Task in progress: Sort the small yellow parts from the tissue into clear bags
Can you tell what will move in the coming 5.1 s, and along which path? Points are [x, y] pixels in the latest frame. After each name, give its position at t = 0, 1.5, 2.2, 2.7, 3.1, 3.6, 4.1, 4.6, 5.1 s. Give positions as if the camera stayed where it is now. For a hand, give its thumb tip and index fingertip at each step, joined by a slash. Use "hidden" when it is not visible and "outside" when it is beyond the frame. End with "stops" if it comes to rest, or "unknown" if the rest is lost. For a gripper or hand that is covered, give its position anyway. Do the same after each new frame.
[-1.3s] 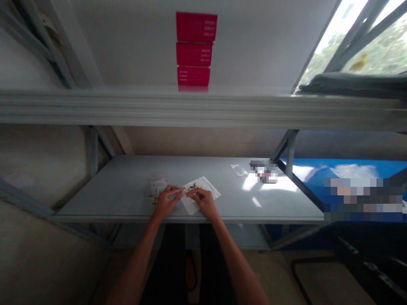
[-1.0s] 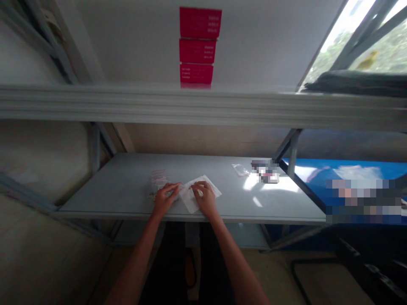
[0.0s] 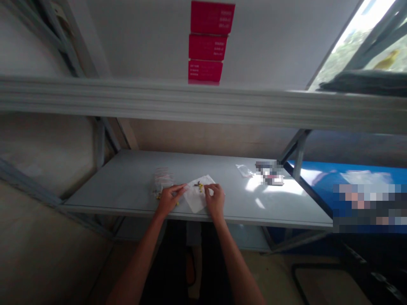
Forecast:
right hand: [206, 186]/[203, 187] [195, 192]/[194, 192] [193, 194]/[190, 188] [204, 190]/[201, 187] [205, 189]/[201, 189] [204, 187]/[200, 185] [210, 188]/[207, 187] [189, 196]/[186, 197] [193, 197]/[192, 186]

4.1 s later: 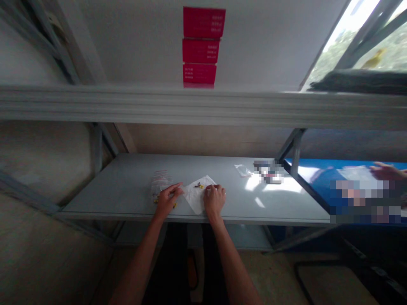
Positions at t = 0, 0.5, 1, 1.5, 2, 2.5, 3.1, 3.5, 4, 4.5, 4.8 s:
clear zip bag: [177, 197] [183, 197] [191, 199] [192, 202] [195, 204] [195, 205] [192, 203] [190, 204] [191, 205] [163, 189] [160, 191]
left hand: [182, 189]/[183, 183] [186, 192]/[185, 186] [184, 193]/[186, 192] [187, 196]/[186, 198] [188, 196]/[186, 199] [188, 197]/[187, 200] [186, 196]/[185, 198] [188, 197]/[186, 200] [187, 195]/[189, 200] [165, 188]/[165, 180] [172, 189]/[171, 176]
right hand: [210, 189]/[207, 188] [188, 197]/[185, 199] [192, 198]/[191, 187] [191, 195]/[190, 200] [191, 197]/[189, 200] [191, 197]/[190, 201] [191, 196]/[191, 200] [191, 197]/[191, 202] [193, 196]/[191, 203] [240, 179]/[242, 168] [242, 177]/[239, 178]

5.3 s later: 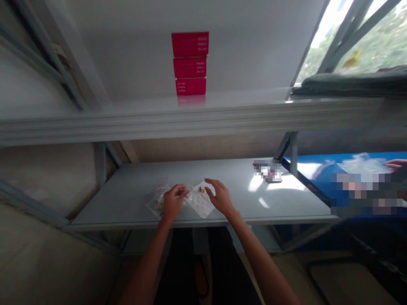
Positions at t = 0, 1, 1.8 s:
right hand: [206, 189]/[203, 182] [198, 188]/[195, 189] [209, 188]/[205, 188]

